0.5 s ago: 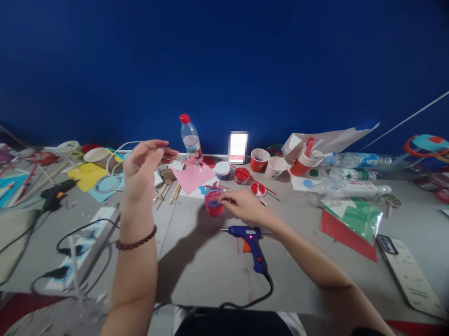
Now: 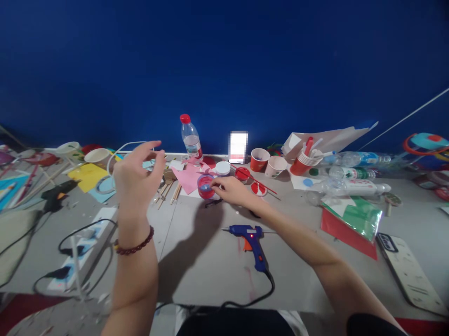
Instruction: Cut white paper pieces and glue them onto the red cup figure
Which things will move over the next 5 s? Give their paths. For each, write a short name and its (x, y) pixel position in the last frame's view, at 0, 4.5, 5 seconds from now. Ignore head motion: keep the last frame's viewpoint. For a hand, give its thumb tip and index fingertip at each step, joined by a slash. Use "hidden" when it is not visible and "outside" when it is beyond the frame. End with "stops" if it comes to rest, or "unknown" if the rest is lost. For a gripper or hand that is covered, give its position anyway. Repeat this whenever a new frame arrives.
left hand: (162, 152)/(161, 142) (237, 211)/(236, 213) (237, 210)/(236, 213)

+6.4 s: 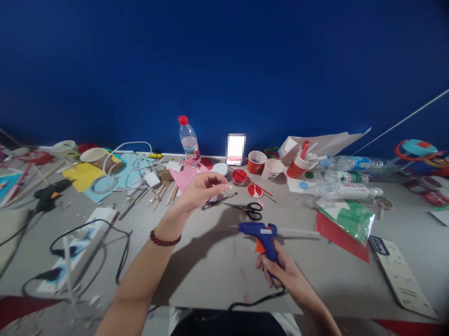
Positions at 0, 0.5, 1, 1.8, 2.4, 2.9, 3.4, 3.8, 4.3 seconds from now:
blue hot glue gun: (264, 237) (269, 205) (278, 192) (268, 204) (269, 202) (269, 203) (270, 203) (270, 204) (269, 207)
small white paper piece: (230, 187) (215, 175) (214, 171) (228, 177) stops
left hand: (229, 187)/(226, 189) (215, 172)/(214, 175) (216, 170)/(213, 172) (229, 178)/(225, 180) (232, 180)/(224, 189) (232, 180)/(224, 189) (231, 179)/(222, 191) (229, 179)/(225, 186) (229, 180)/(225, 182)
right hand: (261, 256)/(258, 250) (269, 214)/(264, 219) (262, 203)/(264, 202) (254, 206)/(253, 213) (258, 207)/(253, 212) (258, 208)/(252, 212) (258, 208)/(253, 212) (257, 207)/(254, 212) (253, 209)/(254, 214)

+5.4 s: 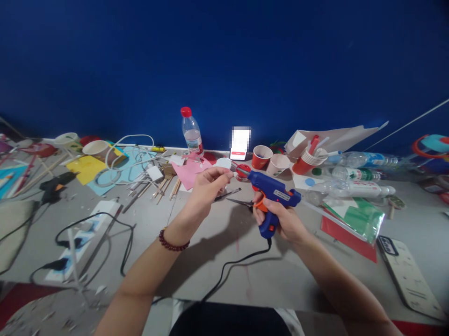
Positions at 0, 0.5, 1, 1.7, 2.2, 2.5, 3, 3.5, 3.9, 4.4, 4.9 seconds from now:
blue hot glue gun: (273, 195) (271, 195) (269, 191) (252, 199) (238, 211) (211, 227) (163, 231) (165, 228) (159, 235) (160, 230) (163, 225)
small white paper piece: (234, 174) (233, 173) (220, 166) (171, 156) (107, 161) (71, 147) (88, 163) (103, 174) hidden hidden hidden
left hand: (233, 173)/(229, 177) (232, 173)/(229, 177) (220, 167)/(218, 171) (172, 156)/(168, 159) (119, 165)/(103, 175) (85, 163)/(59, 166) (99, 175)/(82, 172) (112, 182)/(94, 181) (119, 185)/(108, 182) (96, 186)/(82, 182) unknown
right hand: (261, 198)/(255, 202) (259, 200)/(254, 202) (269, 187)/(249, 193) (244, 223)/(235, 203) (231, 241)/(228, 219) (209, 259)/(204, 236) (156, 259)/(164, 233) (158, 264)/(164, 229) (175, 265)/(163, 236) (166, 259)/(164, 240) (163, 258)/(160, 234)

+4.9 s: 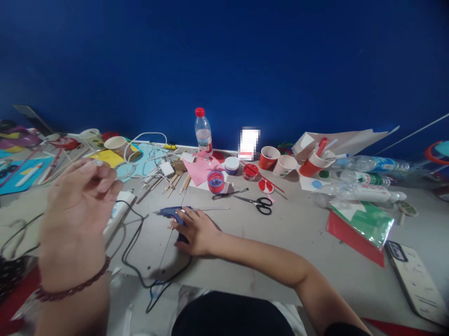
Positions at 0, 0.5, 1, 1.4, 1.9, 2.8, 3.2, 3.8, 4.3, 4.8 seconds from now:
red cup figure with purple rim: (216, 181) (216, 181) (216, 181) (216, 183) (239, 175) (253, 192) (254, 191) (253, 191) (257, 186) (271, 177)
blue hot glue gun: (175, 216) (167, 209) (172, 210) stops
small white paper piece: hidden hidden (171, 181) (196, 191) (219, 185) (249, 198) (249, 197) (250, 194) (256, 188) (273, 178)
right hand: (174, 247)/(171, 224) (154, 238)/(159, 211) (220, 191)/(216, 192) (223, 184)/(217, 179) (249, 174)/(248, 177) (262, 198)/(260, 199) (262, 196)/(259, 196) (263, 192)/(262, 194) (268, 187)/(267, 189) (287, 178)/(286, 181)

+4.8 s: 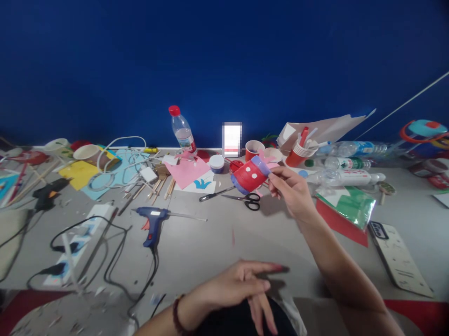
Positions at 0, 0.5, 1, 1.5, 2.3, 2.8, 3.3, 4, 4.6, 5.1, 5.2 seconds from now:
red cup figure with purple rim: (250, 175) (253, 177) (241, 193) (237, 195) (236, 197) (236, 198) (235, 198) (238, 198) (235, 199) (238, 198) (239, 199)
small white paper piece: (255, 175) (255, 179) (246, 201) (241, 206) hidden hidden hidden (240, 211) stops
left hand: (273, 284)/(281, 275) (202, 283)/(212, 273) (238, 213)/(217, 171) (243, 207)/(232, 183) (241, 205)/(231, 186) (241, 205)/(230, 186) (238, 206)/(229, 186) (243, 215)/(232, 183) (239, 209)/(229, 186) (238, 215)/(231, 184) (230, 210)/(230, 185)
right hand: (267, 174)/(267, 177) (269, 178)/(268, 178) (260, 193)/(258, 193) (256, 197)/(253, 199) (255, 199)/(252, 202) (254, 199)/(251, 202) (253, 199)/(249, 203) (257, 201)/(253, 205) (255, 202)/(251, 205) (259, 201)/(254, 206) (259, 202)/(255, 206)

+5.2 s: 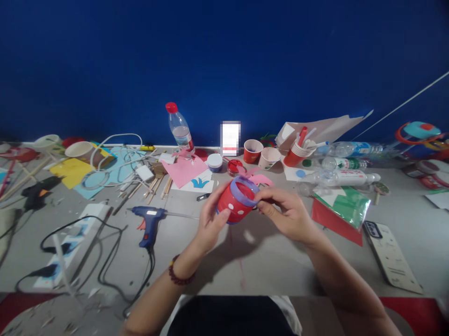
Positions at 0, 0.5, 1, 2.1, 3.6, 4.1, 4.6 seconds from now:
red cup figure with purple rim: (238, 199) (236, 199) (243, 207) (237, 211) (237, 211) (236, 212) (234, 208)
left hand: (228, 210)/(229, 184) (227, 204)/(227, 185) (226, 200)/(229, 179) (248, 245)/(257, 239) (231, 232)/(225, 199) (236, 227)/(232, 193) (236, 219)/(227, 193)
right hand: (258, 202)/(253, 206) (254, 203)/(250, 206) (256, 211)/(252, 212) (258, 232)/(257, 231) unknown

